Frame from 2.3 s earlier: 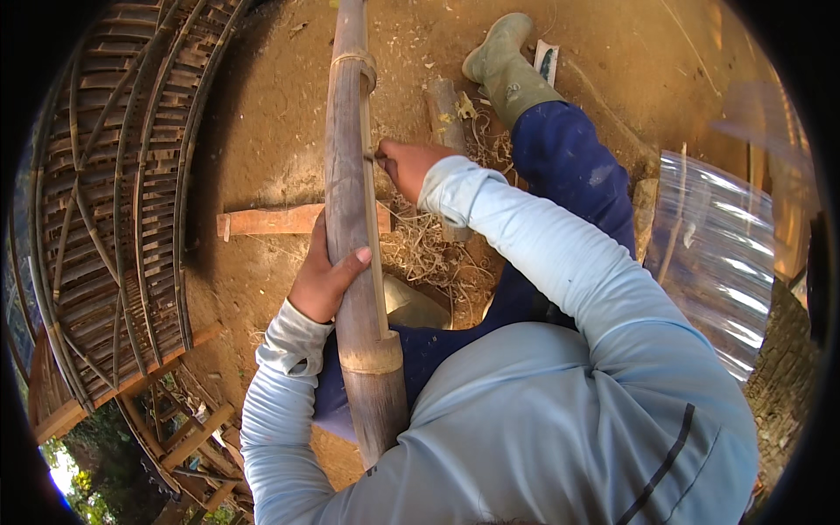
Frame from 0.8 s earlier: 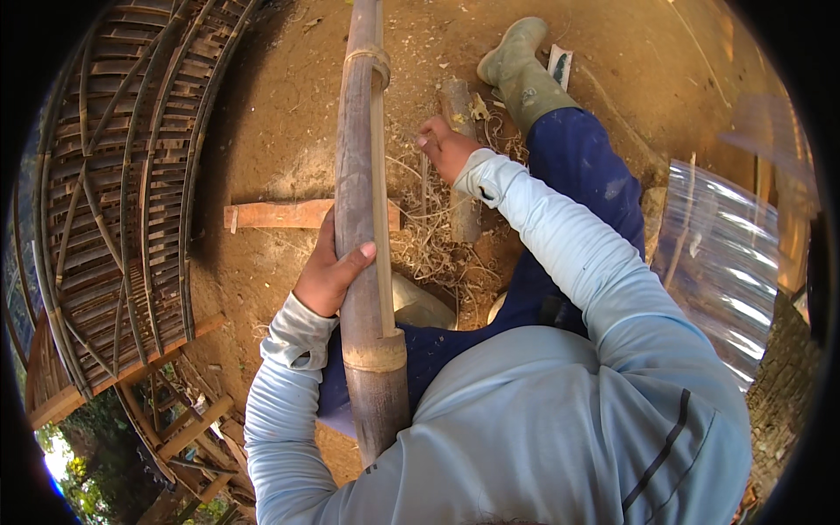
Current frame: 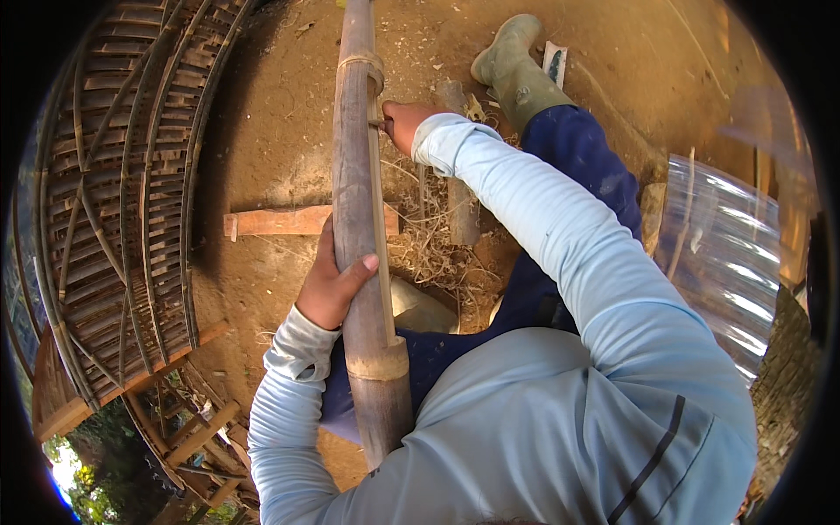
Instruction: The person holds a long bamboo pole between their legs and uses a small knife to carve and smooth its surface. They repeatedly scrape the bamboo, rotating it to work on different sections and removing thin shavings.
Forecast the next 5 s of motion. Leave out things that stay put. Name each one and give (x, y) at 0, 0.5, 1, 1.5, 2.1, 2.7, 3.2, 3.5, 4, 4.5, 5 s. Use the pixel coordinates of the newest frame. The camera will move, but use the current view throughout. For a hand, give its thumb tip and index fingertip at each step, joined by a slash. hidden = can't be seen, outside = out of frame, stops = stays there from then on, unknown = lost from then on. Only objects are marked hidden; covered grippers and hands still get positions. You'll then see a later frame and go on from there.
small carving knife: (377, 125) (377, 130) (373, 120) (375, 104) (377, 135) (377, 150) (377, 117) (378, 98) (376, 160) (380, 131) (381, 104)
right hand: (396, 128)/(389, 118) (387, 124)/(393, 121) (384, 117)/(389, 114) (379, 101)/(387, 93) (381, 133)/(390, 132) (385, 147)/(395, 147) (380, 115)/(388, 115) (378, 100)/(385, 97) (382, 159)/(393, 158) (384, 133)/(393, 132) (381, 103)/(388, 103)

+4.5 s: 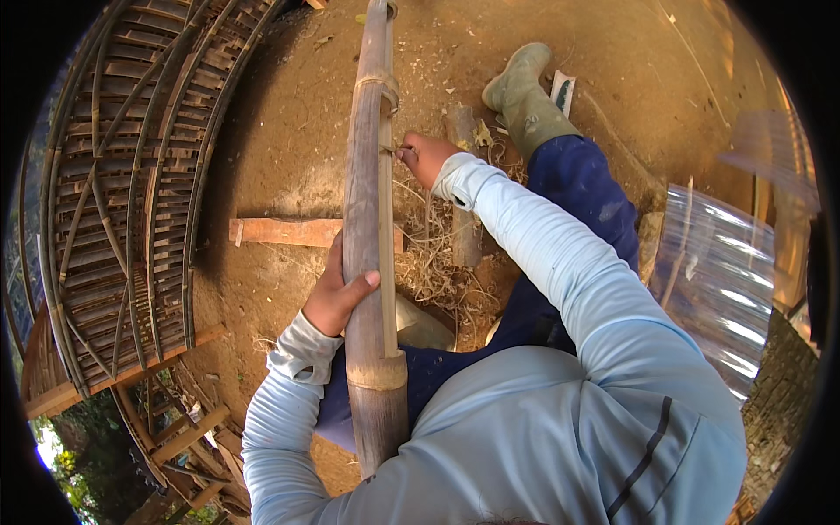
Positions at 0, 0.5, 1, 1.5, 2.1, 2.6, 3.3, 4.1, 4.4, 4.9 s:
small carving knife: (394, 150) (396, 123) (426, 136) (400, 118) (399, 121) (396, 103) (395, 113) (393, 113) (395, 111) (435, 102)
right hand: (398, 152)/(406, 152) (397, 122)/(403, 122) (412, 138)/(421, 134) (406, 123)/(412, 119) (408, 122)/(414, 126) (424, 102)/(409, 95) (420, 109)/(414, 107) (416, 109)/(412, 109) (419, 111)/(413, 111) (419, 124)/(434, 119)

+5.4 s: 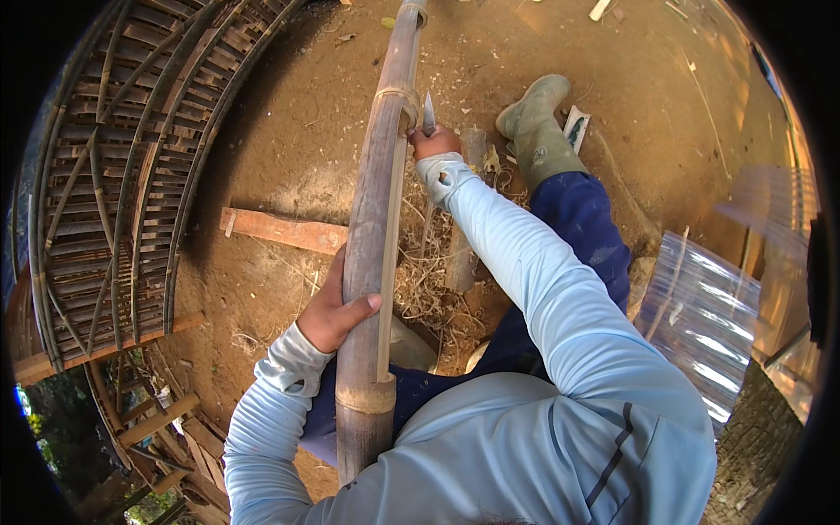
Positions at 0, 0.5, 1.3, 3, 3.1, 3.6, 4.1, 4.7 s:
long bamboo pole: (371, 244) (374, 241) (370, 253) (368, 274) stops
small carving knife: (429, 115) (461, 131) (426, 154) (413, 148) (413, 146) (410, 165) stops
right hand: (410, 131)/(419, 137) (429, 145)/(436, 145) (397, 166)/(402, 181) (415, 145)/(435, 147) (414, 143)/(435, 146) (414, 157)/(432, 158) (416, 166)/(434, 168) (416, 168)/(437, 169)

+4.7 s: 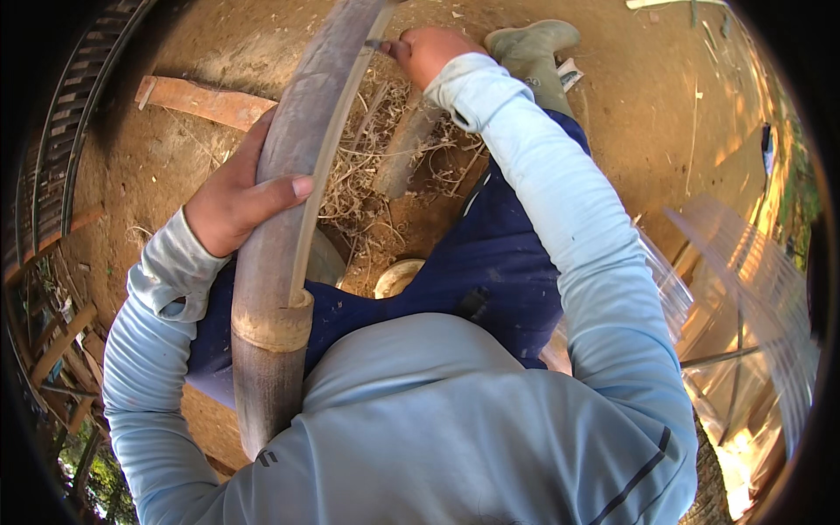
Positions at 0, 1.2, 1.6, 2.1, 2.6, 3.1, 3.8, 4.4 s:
small carving knife: (375, 45) (366, 64) (368, 51) (356, 84) (345, 111) (361, 91) (367, 59) (359, 81)
right hand: (388, 43)/(409, 54) (376, 56)/(397, 69) (369, 56)/(394, 70) (366, 76)/(391, 88) (358, 108)/(386, 117) (370, 96)/(394, 107) (372, 65)/(392, 80) (363, 90)/(387, 105)

